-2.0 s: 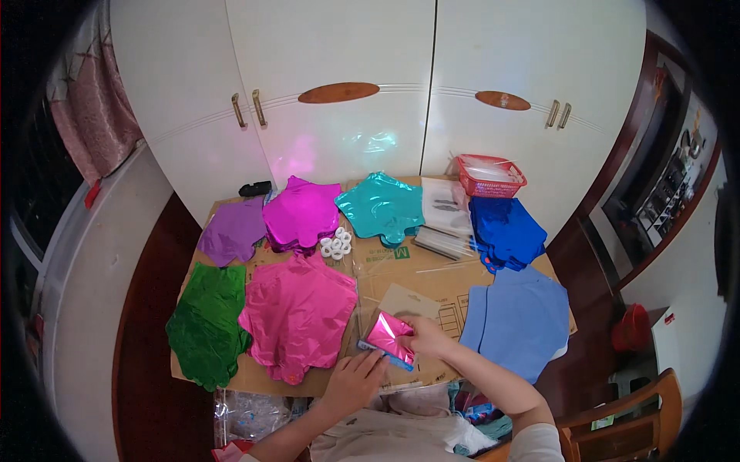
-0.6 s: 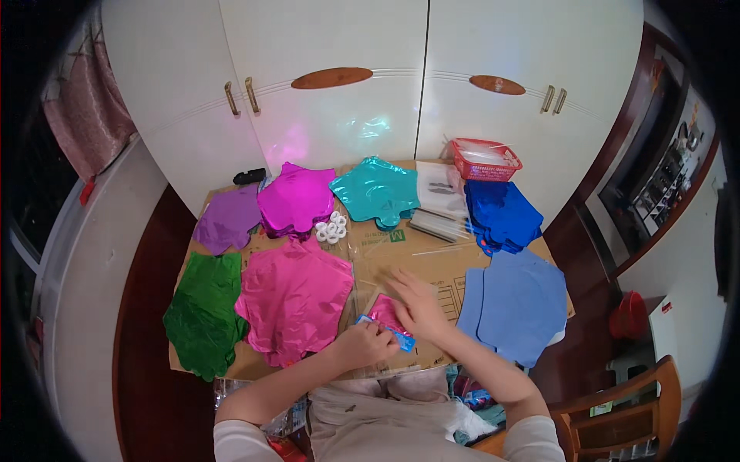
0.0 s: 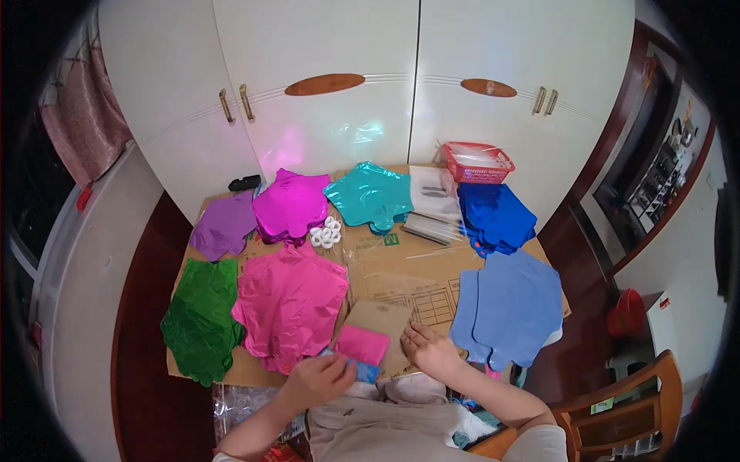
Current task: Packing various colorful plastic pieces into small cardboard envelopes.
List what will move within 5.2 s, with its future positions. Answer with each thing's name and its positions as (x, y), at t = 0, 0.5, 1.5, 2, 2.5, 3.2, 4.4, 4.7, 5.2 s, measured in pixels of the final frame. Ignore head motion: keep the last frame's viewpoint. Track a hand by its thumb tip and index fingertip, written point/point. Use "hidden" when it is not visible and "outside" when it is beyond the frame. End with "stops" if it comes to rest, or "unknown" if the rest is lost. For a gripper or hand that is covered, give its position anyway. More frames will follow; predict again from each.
cardboard card with folded pink foil balloon: (367, 340) (360, 361) (377, 348) (384, 330) (392, 312) (398, 307) (390, 306) (382, 307) (372, 302)
clear plastic bag: (399, 303) (415, 291) (398, 299) (397, 295) (398, 288) (398, 288) (386, 288) (375, 290) (367, 288)
left hand: (342, 375)/(352, 367) (342, 397)/(350, 391) (365, 385)/(373, 376) (377, 364)/(382, 354) (383, 349)/(388, 342) (369, 334)/(366, 327) (367, 331)/(368, 335) (375, 334)/(372, 330) (371, 337)/(367, 329)
right hand: (407, 350)/(407, 335) (408, 331)/(409, 320) (398, 336)/(403, 335) (401, 336)/(403, 333) (423, 321)/(427, 305) (419, 334)/(412, 326) (409, 324)/(407, 321) (416, 324)/(404, 325) (407, 331)/(405, 320)

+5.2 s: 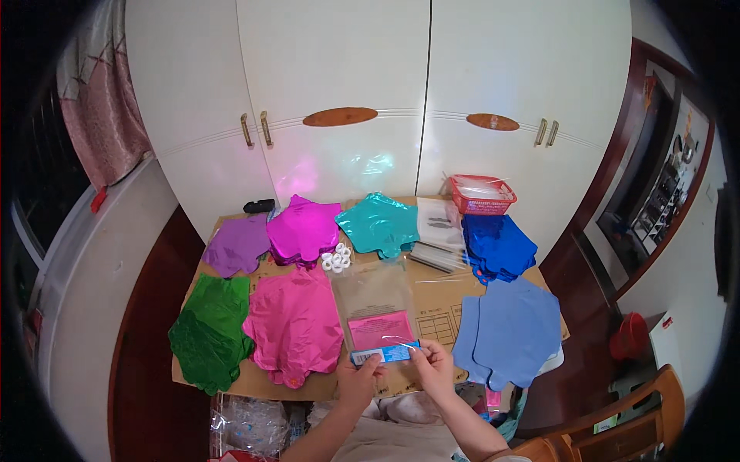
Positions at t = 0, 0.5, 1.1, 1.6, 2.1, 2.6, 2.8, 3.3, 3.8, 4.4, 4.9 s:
cardboard card with folded pink foil balloon: (379, 323) (392, 318) (384, 349) (379, 363) (376, 370) (377, 386) (376, 382) (394, 349) (404, 330) stops
clear plastic bag: (375, 310) (392, 310) (386, 344) (384, 360) (381, 368) (382, 386) (381, 381) (394, 349) (404, 330) stops
thin white straw: (439, 281) (439, 281) (439, 281) (439, 281) (439, 281) (439, 281) (439, 281) (439, 281) (430, 281) (388, 363) (379, 368)
left hand: (377, 356)/(373, 348) (378, 357)/(377, 351) (357, 376)/(356, 366) (345, 379)/(346, 364) (342, 384)/(345, 372) (341, 389)/(345, 385) (344, 384)/(346, 379) (356, 373)/(353, 358) (406, 388)/(407, 360) (377, 381)/(378, 365) (360, 402)/(370, 386)
right hand: (411, 351)/(410, 341) (409, 351)/(418, 351) (435, 338)/(429, 327) (427, 346)/(417, 341) (424, 365)/(419, 357) (427, 391)/(425, 384) (429, 387)/(428, 375) (428, 328)/(429, 330) (433, 286)/(431, 280) (399, 369)/(391, 355) (406, 363)/(406, 352)

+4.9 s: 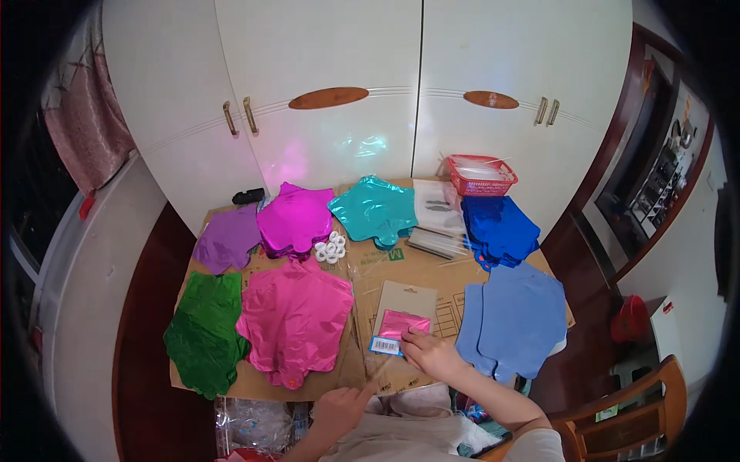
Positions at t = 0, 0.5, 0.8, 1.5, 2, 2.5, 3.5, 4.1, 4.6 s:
cardboard card with folded pink foil balloon: (405, 319) (405, 319) (404, 319) (401, 319) (400, 319) (396, 339) (400, 343) (420, 387) (515, 398)
clear plastic bag: (404, 322) (405, 322) (404, 321) (401, 321) (399, 321) (396, 341) (400, 343) (420, 387) (515, 398)
thin white straw: (379, 370) (376, 346) hidden hidden hidden hidden hidden hidden hidden
left hand: (362, 400)/(371, 383) (374, 359)/(372, 353) (369, 366)/(365, 358) (421, 369)/(420, 362) (422, 366)/(420, 362) (355, 387)/(354, 380) (386, 375)/(367, 368) (387, 419)/(385, 411) (389, 428)/(393, 420)
right hand: (408, 357)/(408, 345) (407, 358)/(403, 347) (409, 357)/(403, 348) (413, 344)/(403, 334) (412, 346)/(403, 335) (418, 364)/(402, 356) (417, 375)/(425, 347) (432, 410)/(426, 404) (520, 410)/(521, 407)

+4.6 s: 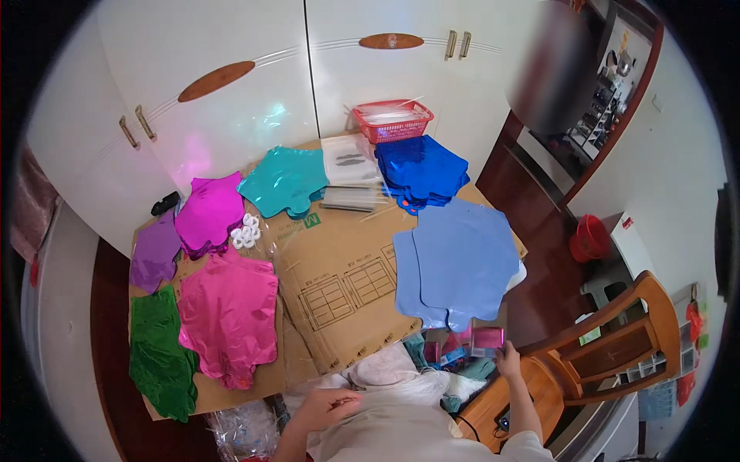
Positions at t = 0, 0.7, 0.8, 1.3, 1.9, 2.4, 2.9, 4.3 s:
pink star foil balloon: (231, 313) (231, 313) (231, 313) (230, 310) (232, 307) (302, 238) (338, 283) (333, 277)
light blue star foil balloon: (466, 258) (466, 258) (466, 258) (466, 258) (466, 258) (466, 258) (466, 258) (485, 233)
left hand: (356, 404)/(358, 395) (247, 414)/(249, 412) (229, 417)/(230, 414) (206, 438)/(202, 439) (219, 371)/(212, 361) (244, 354)/(225, 336) (316, 329)/(322, 307) (428, 292)/(436, 279)
right hand: (495, 350)/(496, 347) (404, 384)/(397, 376) (360, 395)/(349, 383) (229, 371)/(228, 361) (228, 342)/(230, 343) (324, 267)/(320, 268) (342, 350)/(335, 339) (481, 255)/(486, 258)

